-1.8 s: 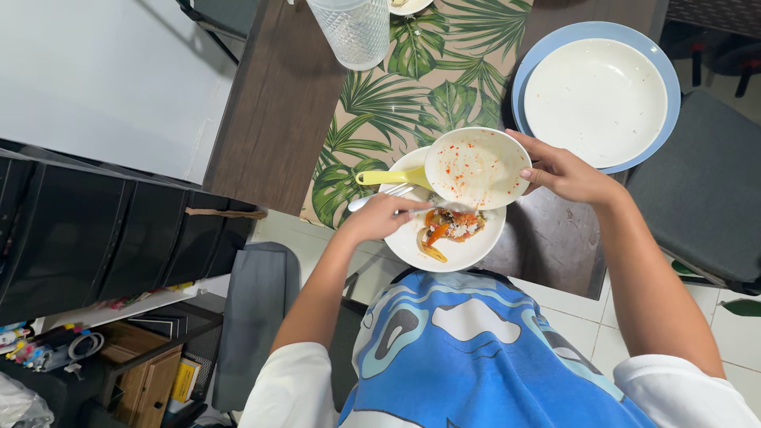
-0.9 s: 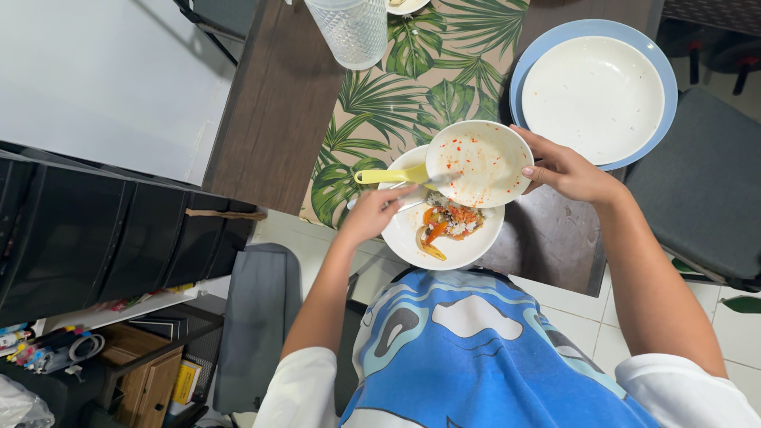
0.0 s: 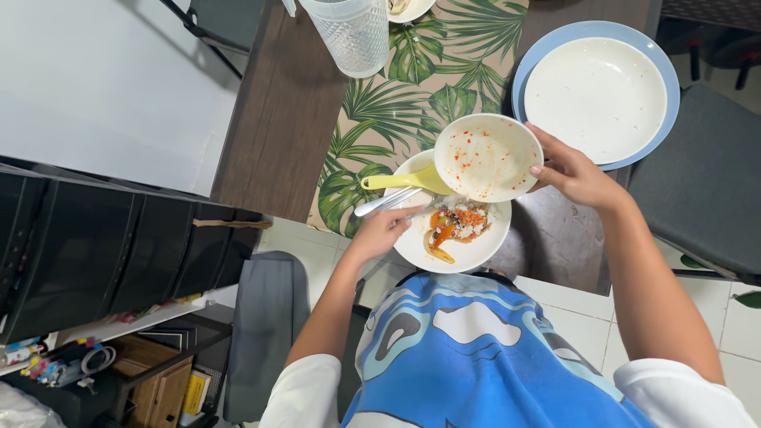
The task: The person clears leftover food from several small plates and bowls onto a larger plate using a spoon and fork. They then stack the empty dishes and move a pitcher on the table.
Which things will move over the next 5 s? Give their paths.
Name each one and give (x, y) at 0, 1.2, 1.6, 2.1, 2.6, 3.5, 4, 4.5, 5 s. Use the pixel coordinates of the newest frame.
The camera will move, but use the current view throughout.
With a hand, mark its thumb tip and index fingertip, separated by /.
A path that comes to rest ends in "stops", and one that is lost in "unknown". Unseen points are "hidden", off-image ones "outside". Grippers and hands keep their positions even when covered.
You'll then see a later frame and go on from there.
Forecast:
small white bowl with red specks: (489, 157) (550, 164) (517, 105) (471, 101) (464, 106) (460, 114) stops
clear plastic pitcher: (351, 29) (351, 29) (351, 29) (351, 29) (351, 29) (364, 13) (291, 51) (273, 74) (273, 74)
metal spoon: (428, 207) (475, 220) (454, 211) (434, 186) (394, 188) (368, 201) (370, 205) (366, 192) (367, 175)
left hand: (409, 225)/(421, 207) (433, 240)/(444, 216) (409, 247)/(427, 211) (411, 224)/(423, 202) (399, 223)/(407, 213) (383, 228)/(394, 219) (388, 227)/(399, 220) (383, 220)/(392, 213) (380, 212)/(389, 205)
right hand: (529, 170)/(523, 128) (591, 191)/(610, 149) (552, 129)/(568, 100) (496, 118)/(509, 99) (484, 125)/(497, 114) (346, 57)/(349, 18) (291, 92)/(302, 84) (324, 79)/(318, 60) outside

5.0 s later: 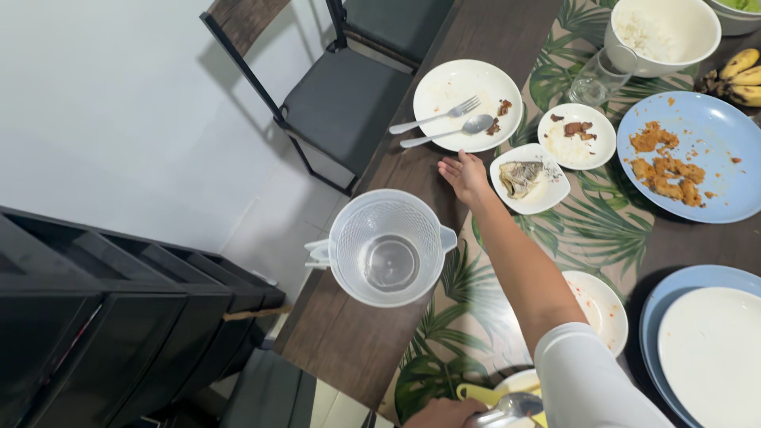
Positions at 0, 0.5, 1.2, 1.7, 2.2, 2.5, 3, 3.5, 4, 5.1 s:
large white plate: (467, 106) (466, 116) (546, 181) (734, 406) outside outside outside outside outside outside
metal spoon: (499, 411) (515, 377) outside outside outside outside outside stops
metal fork and spoon pair: (447, 124) (445, 135) (525, 206) outside outside outside outside outside outside outside
left hand: (475, 417)/(483, 407) (474, 404)/(483, 395) outside/(490, 418) outside outside/(526, 425) (526, 417)/(529, 402) outside/(549, 419) outside (604, 378)/(586, 371) (557, 413)/(554, 402)
right hand: (464, 151)/(460, 154) (464, 161)/(469, 149) (550, 221)/(547, 206) (682, 387)/(664, 360) outside outside outside outside outside outside

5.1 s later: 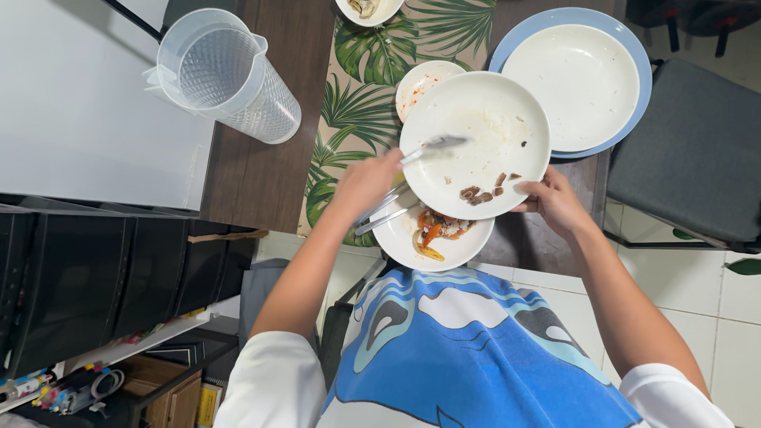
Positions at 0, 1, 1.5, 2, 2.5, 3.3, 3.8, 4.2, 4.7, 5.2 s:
large white plate: (476, 145) (473, 146) (466, 151) (479, 143) (476, 144) (483, 140) stops
metal fork and spoon pair: (423, 149) (401, 152) (457, 121) (467, 177) (482, 157) (447, 192) (488, 162) (454, 188) (442, 156) (445, 185)
left hand: (395, 169)/(396, 163) (379, 175)/(374, 173) (436, 138)/(430, 136) (436, 185)/(438, 177) (446, 163)/(452, 158) (417, 194)/(418, 193) (443, 167)/(460, 162) (425, 188)/(431, 186) (407, 170)/(412, 165) (419, 197)/(415, 190)
right hand: (522, 182)/(516, 168) (522, 183)/(516, 167) (513, 183)/(507, 169) (530, 178)/(522, 166) (526, 179)/(519, 162) (534, 175)/(528, 158) (533, 168)/(527, 153) (538, 164)/(532, 148) (541, 163)/(535, 144) (538, 161)/(535, 139)

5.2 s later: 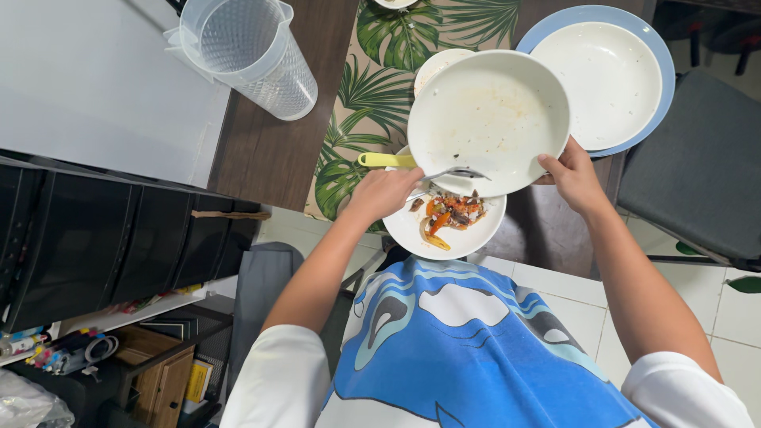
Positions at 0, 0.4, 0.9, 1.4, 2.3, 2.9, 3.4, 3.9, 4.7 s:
small white bowl with red specks: (436, 64) (436, 64) (436, 64) (436, 64) (436, 64) (436, 64) (436, 64) (457, 87) (639, 98)
large white plate: (489, 124) (493, 116) (490, 120) (500, 105) (600, 84) (602, 84) (612, 100) stops
metal fork and spoon pair: (445, 174) (433, 158) (444, 173) (442, 194) (420, 205) (422, 206) (417, 210) (420, 211) (424, 198)
left hand: (417, 185)/(414, 177) (408, 173)/(405, 168) (420, 185)/(419, 176) (418, 206)/(413, 202) (403, 227)/(401, 220) (404, 230)/(404, 222) (399, 233)/(398, 223) (402, 233)/(400, 225) (411, 224)/(405, 204)
right hand: (542, 154)/(541, 132) (546, 152)/(548, 125) (543, 151)/(543, 128) (548, 146)/(554, 119) (607, 134)/(601, 128) (608, 139)/(624, 141) (509, 136)/(507, 134) (492, 115)/(496, 106) (645, 139)/(654, 131)

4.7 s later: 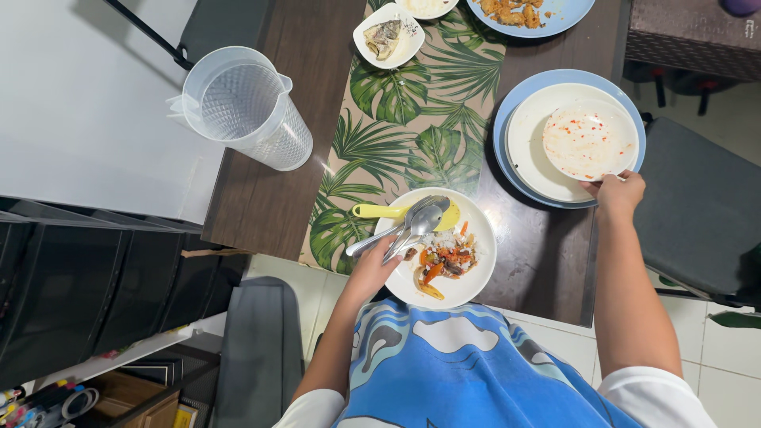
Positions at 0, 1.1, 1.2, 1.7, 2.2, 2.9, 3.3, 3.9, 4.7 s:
small white bowl with red specks: (590, 140) (573, 143) stops
metal fork and spoon pair: (411, 231) (430, 227) (429, 229) (417, 237) (421, 255) (414, 243) (414, 235) (390, 234) (424, 238)
small white saucer: (426, 5) (426, 5) (426, 5) (426, 5) outside outside (461, 133) (479, 206) (470, 215)
left hand: (400, 255)/(395, 237) (405, 245)/(404, 239) (403, 246)/(404, 241) (390, 255)/(390, 251) (388, 267)/(384, 265) (387, 258)/(386, 255) (388, 252)/(388, 252) (371, 238)/(367, 232) (392, 254)/(409, 240)
right hand: (608, 177)/(615, 170) (507, 128)/(504, 120) (485, 116)/(480, 111) (462, 41)/(469, 37) (454, 23)/(465, 13) (478, 35)/(495, 19) (507, 156)/(507, 134) (519, 202)/(512, 178) (505, 200)/(489, 176)

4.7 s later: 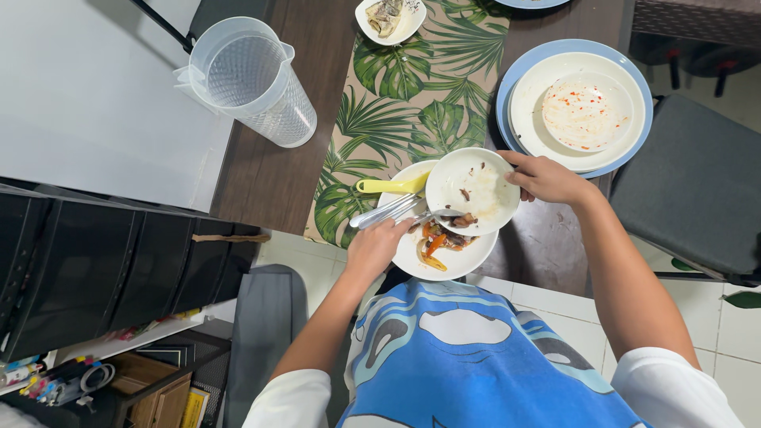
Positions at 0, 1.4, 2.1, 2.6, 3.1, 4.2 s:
metal fork and spoon pair: (424, 216) (439, 205) (436, 222) (445, 216) (446, 197) (437, 217)
left hand: (392, 232)/(409, 218) (407, 207)/(429, 200) (403, 231)/(421, 221) (416, 227)/(430, 218) (410, 210)/(427, 198) (411, 227)/(422, 219)

